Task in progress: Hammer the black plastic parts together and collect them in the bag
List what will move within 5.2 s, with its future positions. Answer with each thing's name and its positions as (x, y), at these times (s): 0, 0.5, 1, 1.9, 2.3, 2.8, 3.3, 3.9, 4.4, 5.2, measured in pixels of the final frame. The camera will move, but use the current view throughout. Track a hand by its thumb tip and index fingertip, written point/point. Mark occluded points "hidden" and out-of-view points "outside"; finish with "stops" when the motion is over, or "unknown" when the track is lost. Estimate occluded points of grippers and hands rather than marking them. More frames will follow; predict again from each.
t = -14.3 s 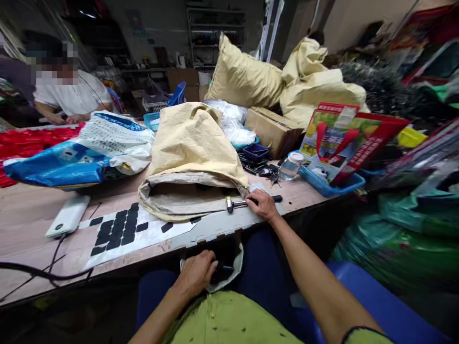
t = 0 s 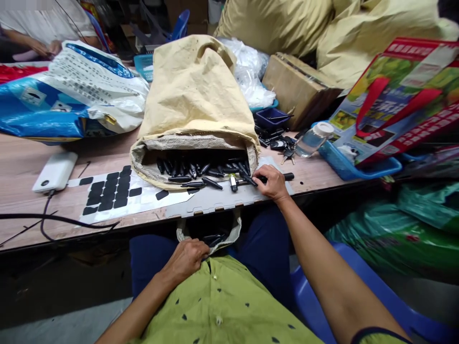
small mallet with black handle: (260, 180) (260, 180) (260, 180) (262, 182) (264, 184) (264, 197) (234, 212) (224, 213) (249, 206) (268, 185)
black plastic part: (192, 184) (191, 184) (198, 193) (202, 195) stops
left hand: (204, 252)/(207, 258) (195, 186)/(195, 181) (203, 195)/(202, 190) (206, 197)/(206, 191) (205, 198)/(206, 192) (207, 200)/(206, 194) (207, 201)/(204, 196) (207, 201)/(205, 196) (204, 200)/(204, 196) (200, 190)/(198, 201)
right hand: (254, 178)/(254, 179) (256, 177)/(254, 179) (256, 182)/(254, 180) (252, 177)/(252, 180) (259, 187)/(257, 184) (261, 196)/(257, 195) (233, 217)/(229, 211) (224, 219)/(217, 201) (246, 209)/(241, 195) (262, 186)/(254, 181)

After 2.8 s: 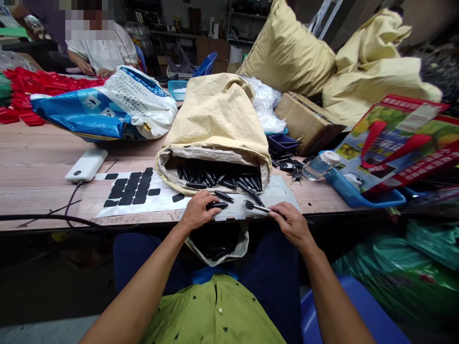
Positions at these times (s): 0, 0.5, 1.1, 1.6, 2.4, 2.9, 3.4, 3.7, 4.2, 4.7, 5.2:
small mallet with black handle: (275, 213) (246, 223) (237, 222) (260, 218) (278, 202) stops
black plastic part: (217, 204) (217, 206) (217, 205) (218, 205) (218, 203) (224, 229) (217, 252) (217, 252) hidden hidden hidden
left hand: (219, 208)/(219, 203) (219, 210)/(217, 204) (219, 210)/(218, 205) (217, 208)/(217, 205) (215, 197)/(211, 208) (220, 230)/(220, 227) (208, 245)/(210, 237) (215, 274)/(212, 256) (212, 250)/(206, 256) (222, 199)/(225, 190) (223, 208)/(220, 204)
right hand: (272, 211)/(268, 210) (245, 227)/(241, 221) (238, 227)/(233, 209) (258, 221)/(254, 207) (272, 202)/(265, 196) (269, 197)/(267, 193) (270, 197)/(268, 194) (270, 197)/(268, 194) (270, 197)/(269, 194) (271, 198)/(269, 194) (270, 202)/(270, 200)

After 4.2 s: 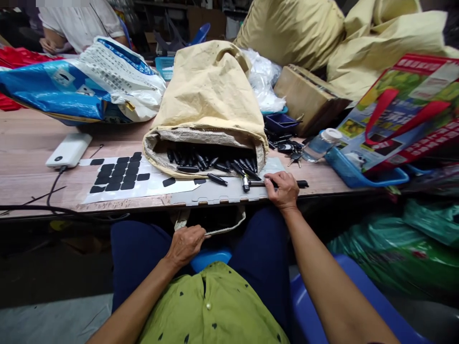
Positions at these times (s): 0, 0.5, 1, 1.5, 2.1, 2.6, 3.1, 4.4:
small mallet with black handle: (275, 183) (275, 183) (275, 183) (270, 194) (246, 200) (229, 201) (235, 203) (290, 185)
black plastic part: (217, 180) (219, 180) (217, 188) (218, 188) (218, 188) (213, 187) (216, 188) (218, 190)
left hand: (207, 234)/(202, 239) (216, 182)/(218, 173) (217, 192)/(214, 187) (216, 191)/(214, 187) (214, 192)/(213, 186) (213, 192)/(212, 187) (213, 192)/(213, 187) (214, 186)/(213, 190)
right hand: (267, 180)/(265, 177) (267, 180)/(265, 177) (267, 184)/(267, 183) (261, 192)/(261, 191) (242, 203)/(240, 204) (229, 207)/(222, 188) (237, 207)/(230, 190) (285, 177)/(288, 173)

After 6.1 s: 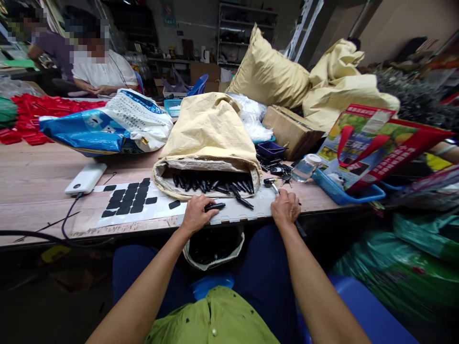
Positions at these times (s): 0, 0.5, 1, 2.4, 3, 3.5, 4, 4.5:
small mallet with black handle: (283, 203) (243, 218) (235, 222) (282, 201) stops
left hand: (217, 211)/(216, 205) (217, 211)/(215, 205) (216, 210)/(215, 205) (211, 207)/(215, 202) (211, 205)/(214, 203) (211, 203)/(214, 204) (213, 210)/(218, 210) (222, 245)/(228, 241)
right hand: (279, 196)/(279, 192) (243, 215)/(237, 207) (234, 218)/(228, 208) (279, 196)/(279, 190) stops

